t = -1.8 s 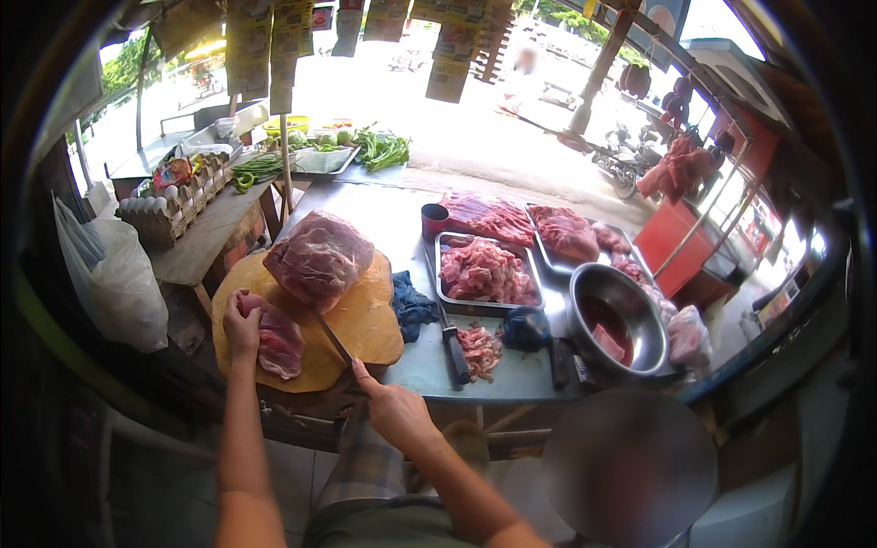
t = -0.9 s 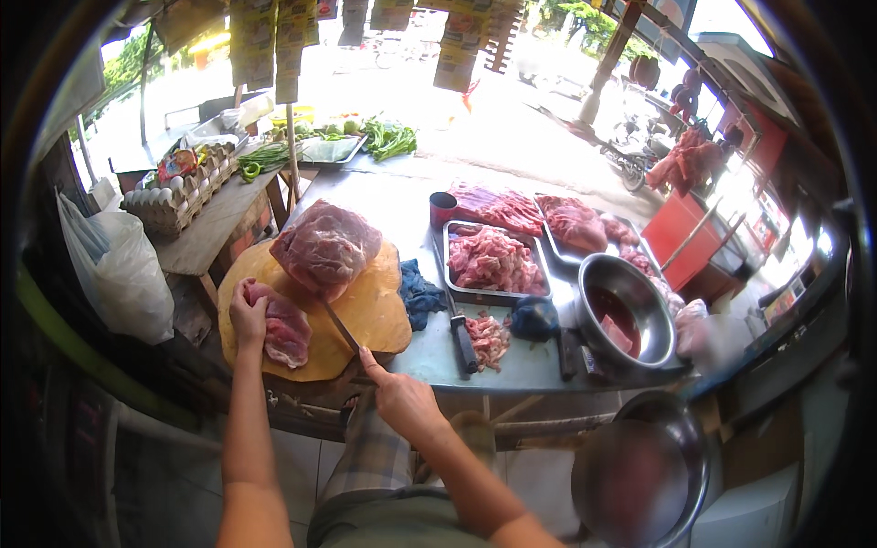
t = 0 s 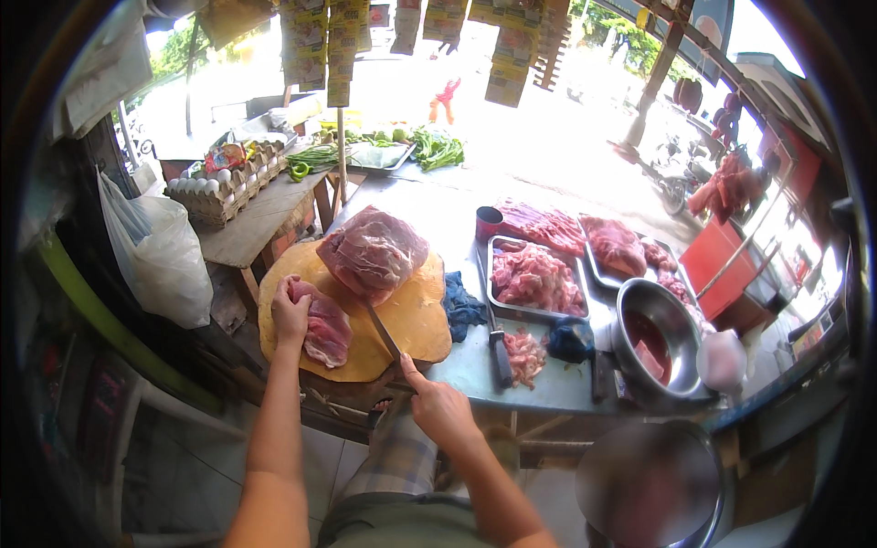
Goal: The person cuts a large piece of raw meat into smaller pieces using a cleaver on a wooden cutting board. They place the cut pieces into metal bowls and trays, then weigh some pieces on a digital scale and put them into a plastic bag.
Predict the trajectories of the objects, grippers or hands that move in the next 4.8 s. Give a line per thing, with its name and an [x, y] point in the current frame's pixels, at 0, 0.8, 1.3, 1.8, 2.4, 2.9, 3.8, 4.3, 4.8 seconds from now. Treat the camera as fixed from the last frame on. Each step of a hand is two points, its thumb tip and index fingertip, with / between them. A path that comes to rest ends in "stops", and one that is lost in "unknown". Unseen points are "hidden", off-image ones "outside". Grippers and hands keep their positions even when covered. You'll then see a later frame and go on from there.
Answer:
left hand: [307, 295]/[297, 278] [303, 294]/[294, 279] [302, 295]/[299, 276] [293, 292]/[288, 273] [284, 292]/[281, 275] [282, 290]/[280, 273] [297, 292]/[289, 276] [303, 293]/[293, 268] [312, 305]/[319, 284]

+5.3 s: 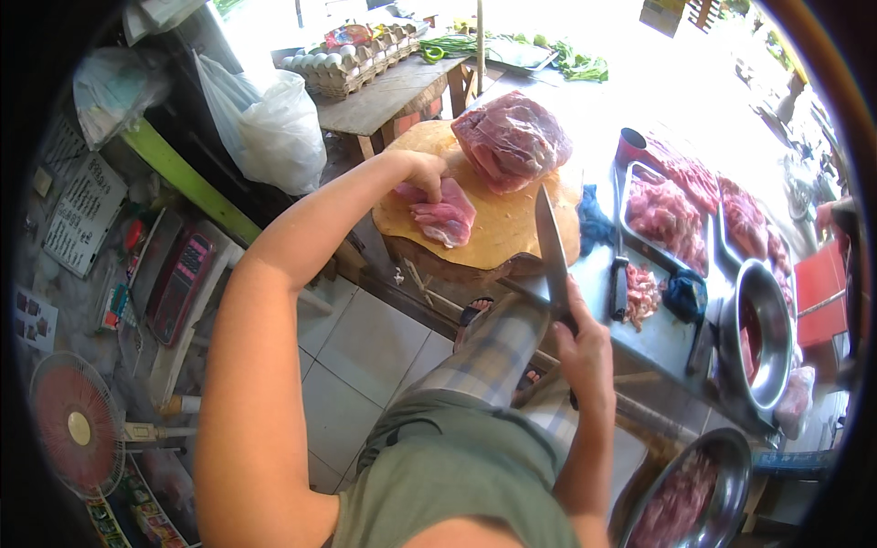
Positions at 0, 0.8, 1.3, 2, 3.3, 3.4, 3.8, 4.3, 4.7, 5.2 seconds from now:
large black-handled knife: [556, 271] [608, 313] [592, 289] [579, 281] [607, 301] [608, 299] [600, 281] [576, 263] [560, 256] [590, 280]
large chunk of raw pork: [511, 140] [506, 135] [501, 130] [439, 133] stops
small slab of raw pork: [443, 211] [555, 225] [555, 225] [555, 225] [581, 179] [572, 205] [564, 214] [557, 215] stops
left hand: [431, 205]/[438, 189] [582, 189]/[583, 165] [561, 165]/[564, 156] [476, 72]/[461, 56] [579, 188]/[576, 183] [556, 215]/[557, 209] [556, 218]/[546, 195] [539, 211]/[534, 202] [526, 198]/[528, 188] [535, 218]/[532, 202]
right hand: [561, 331]/[572, 280] [598, 349]/[620, 311] [584, 329]/[607, 286] [574, 310]/[592, 265] [596, 331]/[620, 296] [596, 333]/[620, 297] [591, 315]/[612, 277] [579, 298]/[586, 259] [561, 281]/[568, 241] [591, 319]/[600, 277]

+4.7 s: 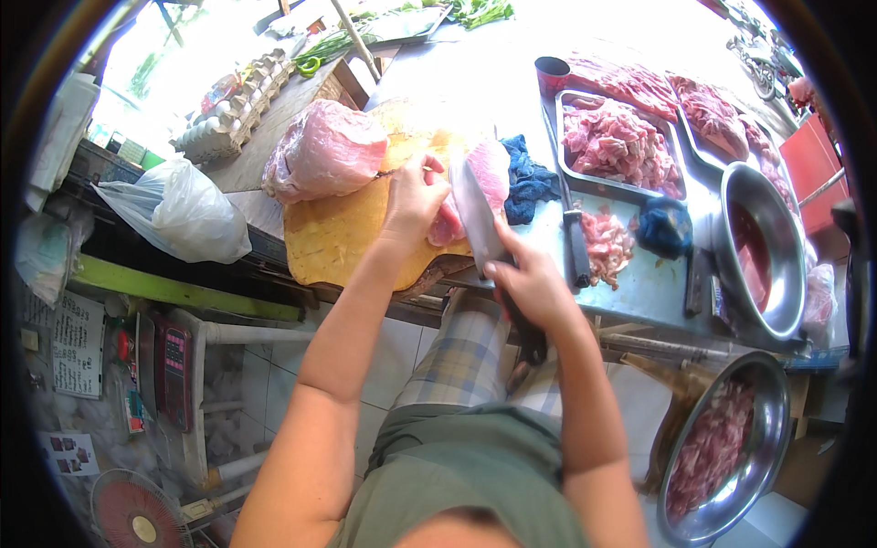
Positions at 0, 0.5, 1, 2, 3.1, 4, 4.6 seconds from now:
large black-handled knife: [485, 244] [526, 261] [495, 255] [466, 238] [573, 270] [592, 295] [612, 295]
small slab of raw pork: [482, 189] [476, 192] [482, 187] [481, 187] [480, 186] [443, 185] [385, 199]
fatty pork trimming: hidden hidden hidden [426, 230] [381, 255] [372, 246] [372, 246]
crumpled blue rag: [528, 179] [528, 179] [528, 179] [528, 179] [528, 179] [528, 179] [515, 164]
left hand: [437, 185]/[436, 173] [453, 204]/[447, 185] [438, 215]/[437, 196] [420, 230]/[418, 207] [428, 213]/[425, 197] [450, 174]/[442, 161] [551, 198]/[551, 168]
right hand: [492, 273]/[493, 221] [537, 309]/[540, 252] [512, 300]/[510, 247] [493, 314]/[486, 254] [564, 318]/[590, 260] [585, 338]/[606, 289] [601, 337]/[627, 291]

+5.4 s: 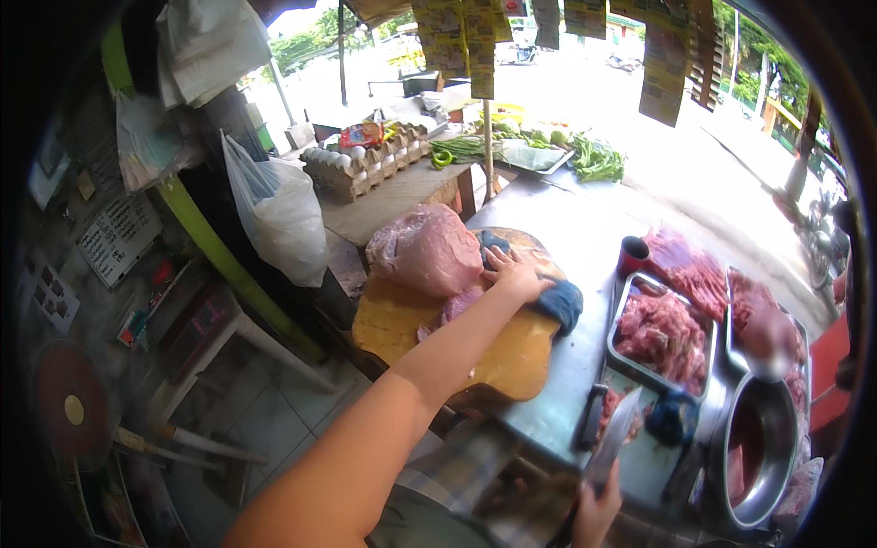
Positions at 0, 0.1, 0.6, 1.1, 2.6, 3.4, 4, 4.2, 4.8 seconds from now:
large black-handled knife: [607, 449] [610, 451] [596, 452] [599, 473] [594, 479] [574, 470] [568, 467] [568, 472] [586, 461]
small slab of raw pork: [462, 304] [462, 304] [462, 304] [462, 304] [462, 304] [472, 320] [486, 303] [528, 308] [529, 339]
crumpled blue rag: [545, 289] [545, 291] [548, 288] [543, 312] [582, 295] [588, 324] stops
left hand: [550, 277]/[511, 242] [555, 278]/[511, 241] [541, 277]/[546, 262] [526, 299]/[529, 266] [594, 313]/[578, 305] [470, 327]/[453, 308] [492, 264]/[506, 267] [530, 287]/[546, 277] [534, 351]/[531, 313]
right hand: [585, 482]/[611, 454] [588, 483]/[622, 452] [569, 484]/[604, 459] [571, 504]/[610, 479] [571, 510]/[610, 477] [554, 500]/[592, 466] [544, 505]/[582, 469] [542, 505]/[584, 472] [560, 490]/[597, 461]

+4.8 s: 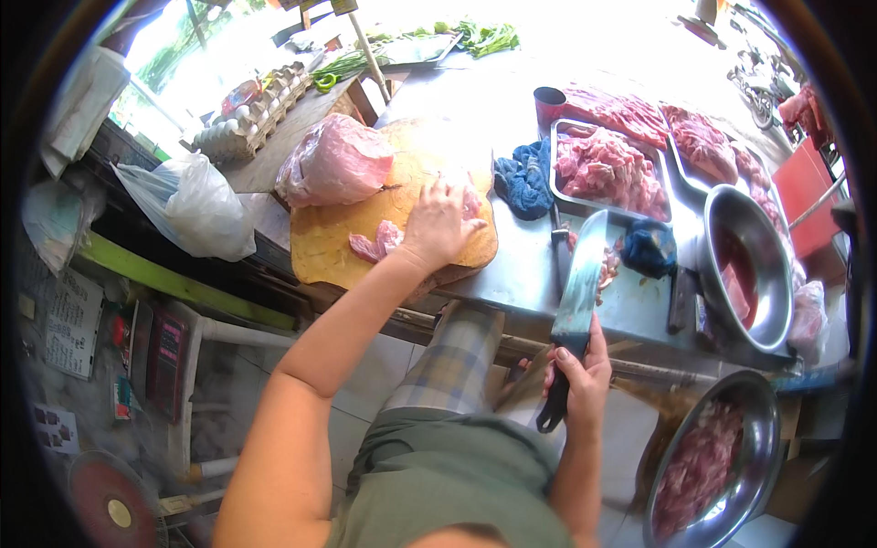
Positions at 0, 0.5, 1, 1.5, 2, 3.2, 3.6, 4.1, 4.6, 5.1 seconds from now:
large black-handled knife: [574, 310] [564, 319] [550, 317] [532, 256] [518, 250] [506, 226] [507, 248] [493, 257] [481, 282] [482, 252]
small slab of raw pork: [465, 203] [431, 184] [478, 216] [484, 219] [482, 225] [480, 224] [484, 226] [488, 211] [486, 220] [475, 209]
left hand: [478, 218]/[460, 182] [414, 187]/[422, 176] [449, 192]/[447, 188] [478, 170]/[455, 161] [488, 185]/[454, 164] [486, 188]/[455, 163] [489, 189]/[454, 161] [491, 190]/[463, 162] [490, 195]/[485, 189] [457, 171]/[450, 167]
right hand: [560, 348]/[587, 308] [553, 359]/[578, 317] [544, 355]/[563, 315] [538, 284]/[545, 242] [523, 274]/[527, 231] [508, 240]/[505, 204] [508, 264]/[508, 228] [493, 267]/[496, 235] [485, 307]/[490, 266] [485, 287]/[496, 248]

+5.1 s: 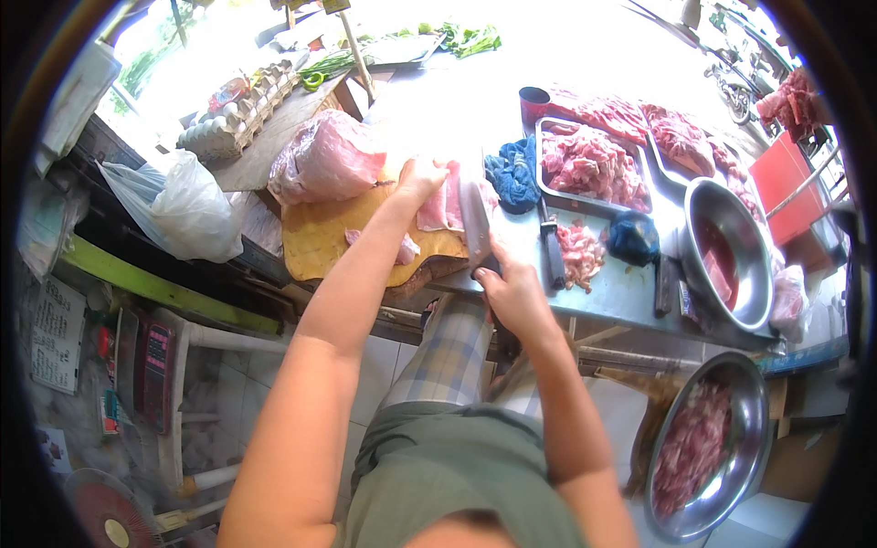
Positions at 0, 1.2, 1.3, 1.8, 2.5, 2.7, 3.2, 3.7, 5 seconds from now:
large black-handled knife: [478, 244] [456, 205] [462, 216] [480, 269] [445, 259] [442, 259] [412, 213] [447, 241] [491, 240]
fatty pork trimming: [400, 248] [400, 248] [400, 248] [400, 248] [393, 251] [379, 244] stops
thin slice of raw pork: [436, 203] [419, 190] [419, 183] [427, 120] [441, 207] stops
left hand: [446, 168]/[439, 164] [417, 165]/[423, 165] [411, 152]/[417, 149] [429, 113]/[438, 107] [393, 240]/[391, 236] [410, 231]/[410, 226] [413, 234]/[412, 229] [426, 222]/[425, 216] [439, 218]/[438, 206]
right hand: [483, 277]/[490, 240] [466, 242]/[464, 211] [476, 276]/[472, 240] [496, 319]/[498, 273] [479, 317]/[468, 269] [479, 311]/[464, 267] [434, 262]/[426, 224] [475, 292]/[464, 251] [497, 267]/[497, 221]

